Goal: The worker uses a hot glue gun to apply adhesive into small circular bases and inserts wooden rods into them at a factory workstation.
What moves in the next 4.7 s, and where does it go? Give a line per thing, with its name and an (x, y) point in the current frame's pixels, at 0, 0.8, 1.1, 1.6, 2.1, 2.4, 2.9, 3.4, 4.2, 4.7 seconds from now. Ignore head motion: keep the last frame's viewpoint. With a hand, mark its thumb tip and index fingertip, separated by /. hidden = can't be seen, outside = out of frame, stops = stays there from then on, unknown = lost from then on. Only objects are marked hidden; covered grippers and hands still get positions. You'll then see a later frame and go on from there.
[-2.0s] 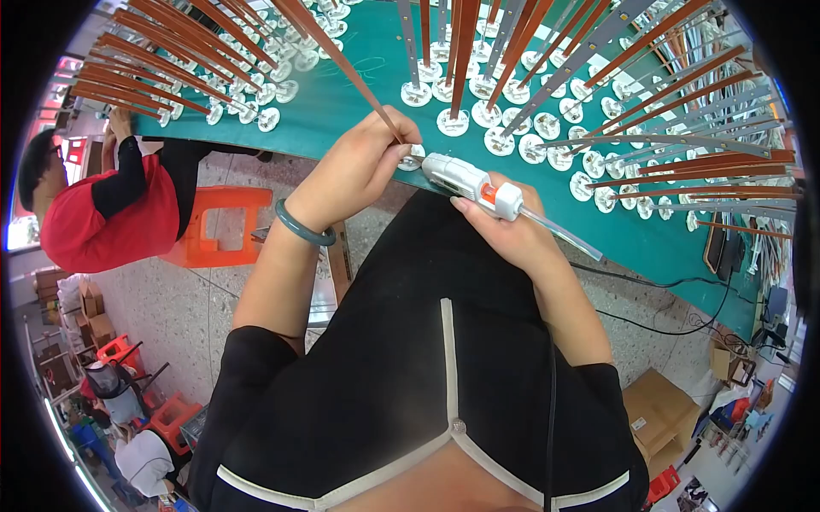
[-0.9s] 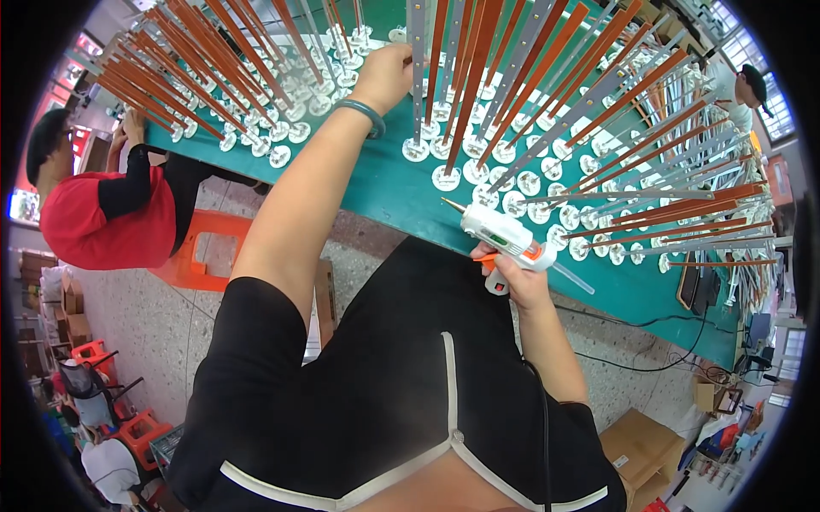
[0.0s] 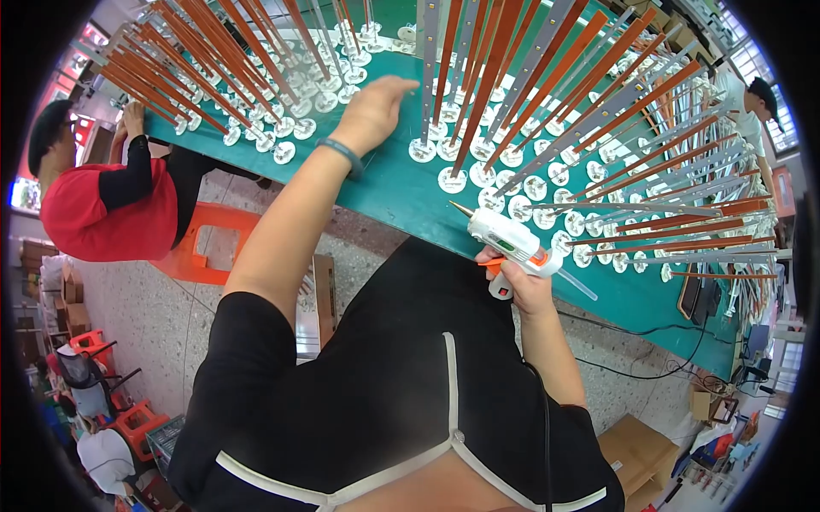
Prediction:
white hot glue gun: (512, 243) (520, 244) (523, 255) (530, 249) (522, 254) (522, 252) (532, 248) (527, 248) (520, 253) (518, 247)
left hand: (401, 94)/(411, 84) (309, 322)/(311, 318) (420, 210)/(428, 182) (202, 265)/(196, 259) (415, 169)/(397, 150) (410, 159)/(402, 150) (427, 104)/(416, 105) (408, 124)/(422, 119) (298, 241)/(297, 237) (262, 187)/(248, 166)
right hand: (500, 265)/(490, 234) (509, 266)/(495, 235) (516, 280)/(497, 242) (525, 275)/(504, 256) (511, 276)/(500, 242) (510, 277)/(499, 244) (525, 271)/(509, 255) (519, 273)/(505, 253) (508, 276)/(498, 244) (510, 271)/(497, 248)

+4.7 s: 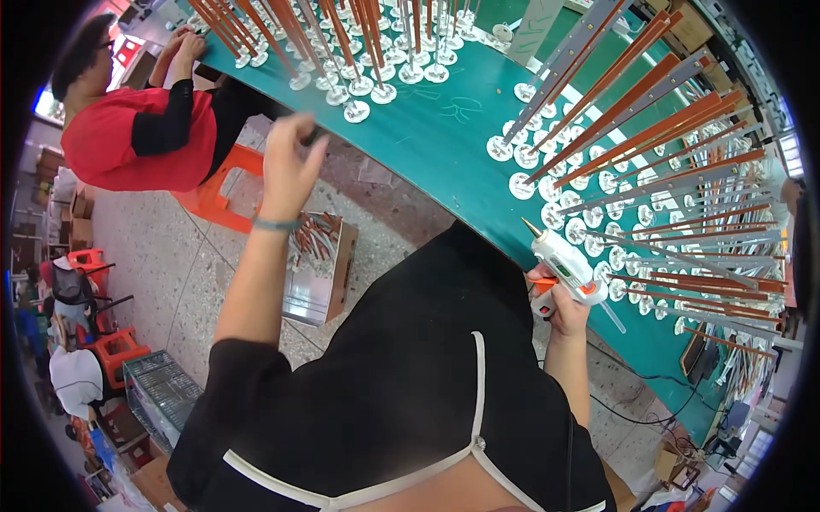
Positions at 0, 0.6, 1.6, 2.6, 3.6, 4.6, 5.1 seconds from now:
white hot glue gun: (566, 266) (555, 258) (514, 228) stops
brown and grey strip on round white base: (325, 51) (474, 98) (509, 116) (500, 115) (484, 108) (476, 90) (474, 90)
left hand: (322, 141)/(313, 115) (456, 154)/(446, 149) (480, 173)/(463, 167) (475, 172)/(473, 167) (480, 174)/(482, 169) stops
right hand: (555, 288)/(545, 262) (535, 277)/(534, 247) (498, 243)/(508, 238) (500, 240)/(507, 231) (503, 239)/(508, 226) (501, 245)/(510, 239) (502, 244)/(514, 245)

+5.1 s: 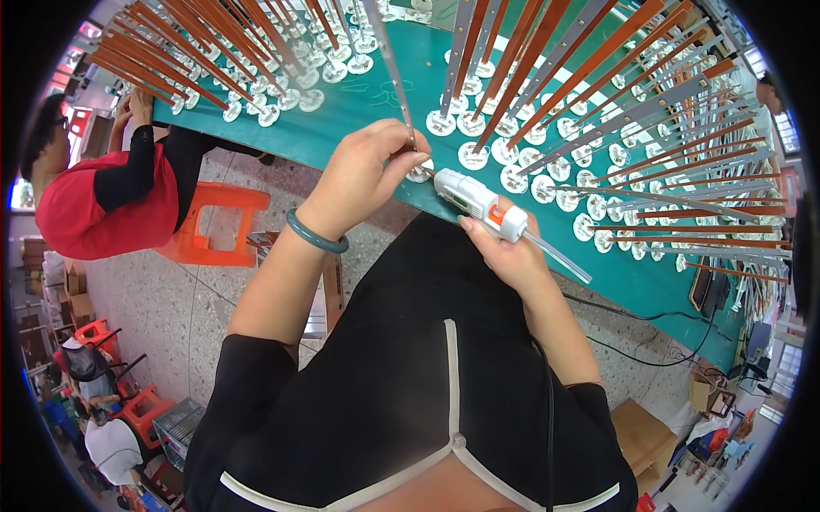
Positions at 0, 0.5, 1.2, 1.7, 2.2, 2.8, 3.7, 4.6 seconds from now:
white hot glue gun: (479, 205) (477, 202) (528, 206) (524, 208) (520, 210) (520, 207) (520, 222) (518, 218)
brown and grey strip on round white base: (391, 72) (404, 72) (386, 3) (440, 8) (385, 178) stops
brown and grey strip on round white base: hidden hidden hidden hidden (337, 17) (435, 119) (313, 19) (327, 18)
left hand: (416, 156)/(419, 148) (419, 153)/(420, 146) (410, 48)/(405, 45) (447, 47)/(436, 43) (371, 38)/(333, 25) (376, 97)/(360, 63) (343, 64)/(337, 63) (346, 58)/(342, 57)
right hand: (464, 222)/(479, 219) (461, 219)/(479, 217) (518, 227)/(506, 206) unknown

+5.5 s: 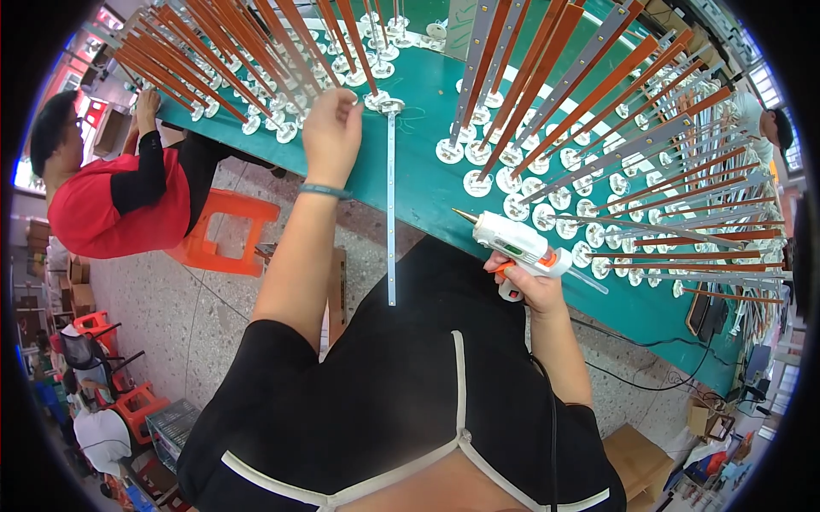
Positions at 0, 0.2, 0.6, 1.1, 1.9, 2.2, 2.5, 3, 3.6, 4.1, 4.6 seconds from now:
white hot glue gun: (519, 244) (518, 245) (521, 246) (535, 249) (530, 248) (530, 246) (528, 244) (527, 242) (529, 241) stops
brown and grey strip on round white base: (392, 202) (391, 202) (415, 160) outside (455, 15) (455, 15) (455, 15) (455, 15) (455, 15) (455, 15) outside
brown and grey strip on round white base: (357, 45) (357, 45) (357, 45) (357, 45) (357, 45) (357, 45) (354, 44) (328, 105) (401, 98) (433, 88) (433, 88)
left hand: (359, 104)/(355, 95) (377, 154)/(404, 147) (396, 116)/(405, 106) (451, 42)/(450, 38) (454, 50)/(455, 43) (388, 89)/(380, 81) (371, 73)/(358, 68) (376, 158)/(378, 153) (411, 176)/(413, 167) (391, 157)/(397, 132) (472, 45)/(455, 32)
right hand: (504, 272)/(496, 243) (503, 271)/(495, 242) (505, 272)/(497, 245) (521, 275)/(507, 257) (514, 274)/(504, 245) (518, 271)/(504, 250) (514, 271)/(505, 246) (511, 268)/(502, 240) (512, 269)/(504, 242) stops

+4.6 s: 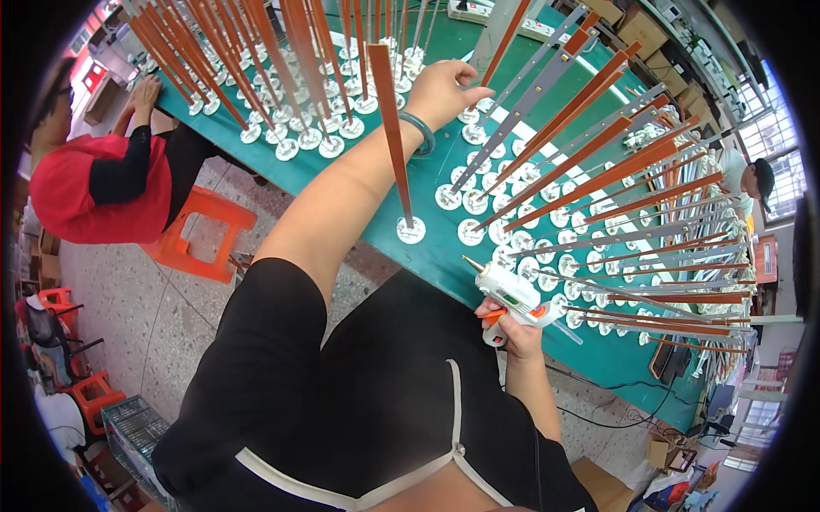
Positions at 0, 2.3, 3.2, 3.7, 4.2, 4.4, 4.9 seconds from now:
white hot glue gun: (515, 296) (694, 441) (703, 462) (722, 448) (717, 406) (696, 382) (681, 372)
brown and grey strip on round white base: (506, 45) hidden (701, 441) (727, 419) (718, 383) (697, 362) (682, 352)
left hand: (487, 92)/(473, 75) outside unknown
right hand: (497, 318)/(491, 293) (656, 437)/(682, 429) (684, 431)/(705, 428) (720, 413)/(730, 419) (706, 376)/(717, 383) (684, 355)/(695, 364) (669, 345)/(679, 354)

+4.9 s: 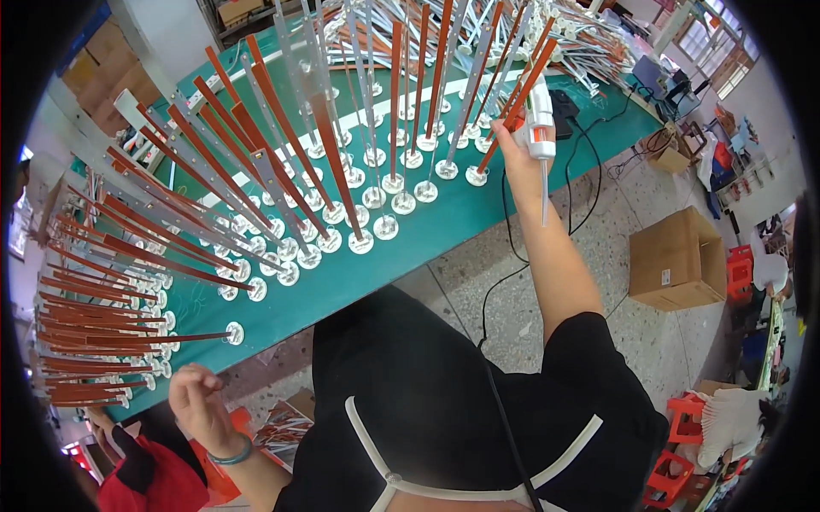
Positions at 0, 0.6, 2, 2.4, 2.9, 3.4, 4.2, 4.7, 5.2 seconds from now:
white hot glue gun: (539, 118) (531, 110) (404, 270) (326, 291) (302, 304) (320, 291) (314, 303) (334, 347) (347, 291)
brown and grey strip on round white base: (515, 108) (502, 96) (503, 106) stops
brown and grey strip on round white base: (154, 339) (154, 339) (154, 339) (154, 339) (165, 324) (170, 308) (193, 343) stops
left hand: (191, 379)/(198, 377) (274, 360)/(271, 359) (283, 381)/(278, 378) (230, 357)/(215, 348) (230, 329)/(226, 324) (247, 327)/(241, 320) (250, 339)/(273, 335) (305, 317)/(326, 311) (332, 362)/(340, 358)
right hand: (494, 123)/(518, 112) (486, 120)/(511, 106) (399, 304)/(372, 271) (336, 326)/(316, 304) (307, 323)/(301, 314) (323, 313)/(309, 298) (323, 359)/(301, 323) (329, 376)/(320, 359) (342, 341)/(339, 315)

